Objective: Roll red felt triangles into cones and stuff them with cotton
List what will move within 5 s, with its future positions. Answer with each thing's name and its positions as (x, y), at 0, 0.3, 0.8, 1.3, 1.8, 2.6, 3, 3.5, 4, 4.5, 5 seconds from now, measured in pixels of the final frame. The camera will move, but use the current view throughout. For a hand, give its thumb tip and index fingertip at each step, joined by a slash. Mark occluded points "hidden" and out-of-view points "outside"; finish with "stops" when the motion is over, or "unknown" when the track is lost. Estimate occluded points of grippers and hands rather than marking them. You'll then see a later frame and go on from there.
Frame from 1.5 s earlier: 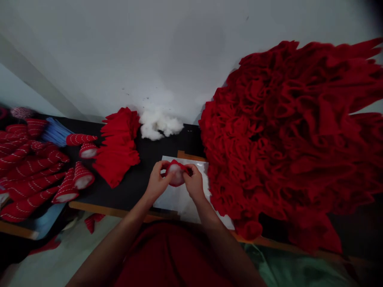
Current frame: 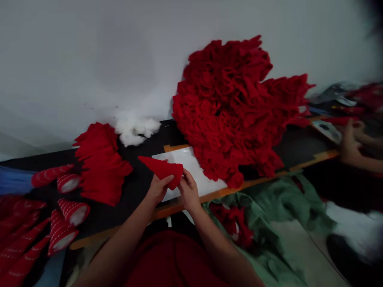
red felt cone: (165, 170) (189, 183) (276, 222) hidden hidden hidden hidden hidden hidden hidden hidden
red felt cone: hidden hidden hidden hidden (109, 176) (109, 178) (120, 177) (126, 177) (131, 170) stops
small white cotton tuft: hidden hidden hidden (163, 164) (163, 164) (163, 164) (163, 164) (163, 164) (157, 166) (151, 171) (170, 145)
left hand: (171, 174)/(165, 161) (200, 192)/(193, 176) (251, 216)/(240, 199) (186, 195)/(182, 191) (128, 214)/(129, 213) (122, 184)/(122, 181) (124, 189)/(115, 186) (126, 193)/(126, 191) (137, 182)/(136, 178) (145, 172)/(145, 170) (143, 176)/(145, 177)
right hand: (178, 176)/(178, 168) (206, 197)/(204, 196) (288, 236)/(285, 238) (182, 191)/(179, 191) (122, 172)/(120, 164) (131, 184)/(125, 179) (135, 179)/(134, 179) (144, 172)/(144, 171) (156, 163)/(154, 159) (151, 168)/(151, 166) (150, 179)/(143, 174)

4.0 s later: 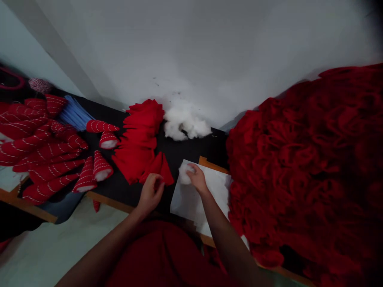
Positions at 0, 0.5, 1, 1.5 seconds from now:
small white cotton tuft: (186, 173) (182, 182) (221, 171) (221, 171)
left hand: (163, 183)/(163, 179) (175, 178)/(176, 176) (172, 182)/(171, 182) (173, 189)/(170, 189)
right hand: (187, 171)/(186, 165) (183, 179)/(183, 175) (175, 188)/(171, 178) (174, 190)/(174, 189)

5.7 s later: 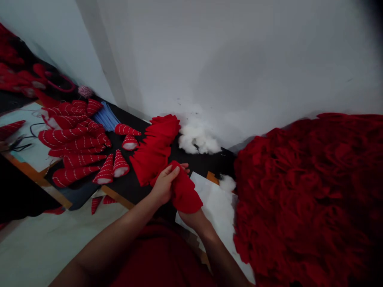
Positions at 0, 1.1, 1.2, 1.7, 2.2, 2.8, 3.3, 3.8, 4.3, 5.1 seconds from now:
red felt cone: (184, 191) (184, 193) (186, 192) (185, 191) (185, 193) (182, 198) (187, 195) (191, 193) (194, 194) (188, 182)
small white cotton tuft: (227, 184) (227, 184) (227, 184) (227, 184) (227, 184) (227, 184) (227, 184) (226, 178) (203, 179) (195, 193)
left hand: (179, 166)/(184, 165) (181, 170)/(186, 170) (182, 172)/(187, 173) (176, 167)/(178, 165) (174, 169)/(181, 168) (173, 174)/(179, 177) (179, 173)/(180, 175) (194, 182)/(186, 176) (200, 178)/(201, 176) (194, 192)/(190, 190)
right hand: (173, 194)/(171, 183) (172, 204)/(168, 202) (171, 201)/(170, 205) (187, 193)/(171, 184) (186, 197)/(171, 193) (181, 208)/(177, 217) (191, 208)/(186, 205) (222, 178)/(222, 172) (204, 183)/(205, 172) (197, 202)/(197, 186)

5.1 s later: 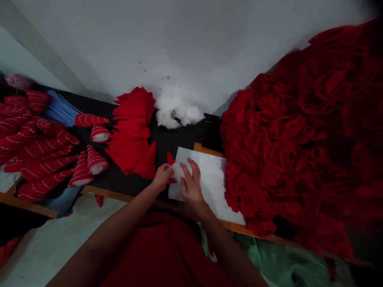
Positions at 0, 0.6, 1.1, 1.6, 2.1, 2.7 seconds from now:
red felt cone: (171, 161) (172, 163) (175, 168) (174, 167) (175, 168) (183, 164)
small white cotton tuft: (178, 171) (181, 178) (190, 188) (191, 189) (191, 185) (184, 188)
left hand: (177, 169)/(174, 168) (179, 177)/(176, 173) (178, 180)/(177, 176) (175, 181)/(176, 179) (173, 176)/(176, 177) (177, 162)/(173, 154)
right hand: (181, 178)/(179, 163) (188, 188)/(182, 167) (189, 190)/(187, 183) (190, 187)/(188, 185) (188, 185)/(187, 179) (181, 170)/(179, 161)

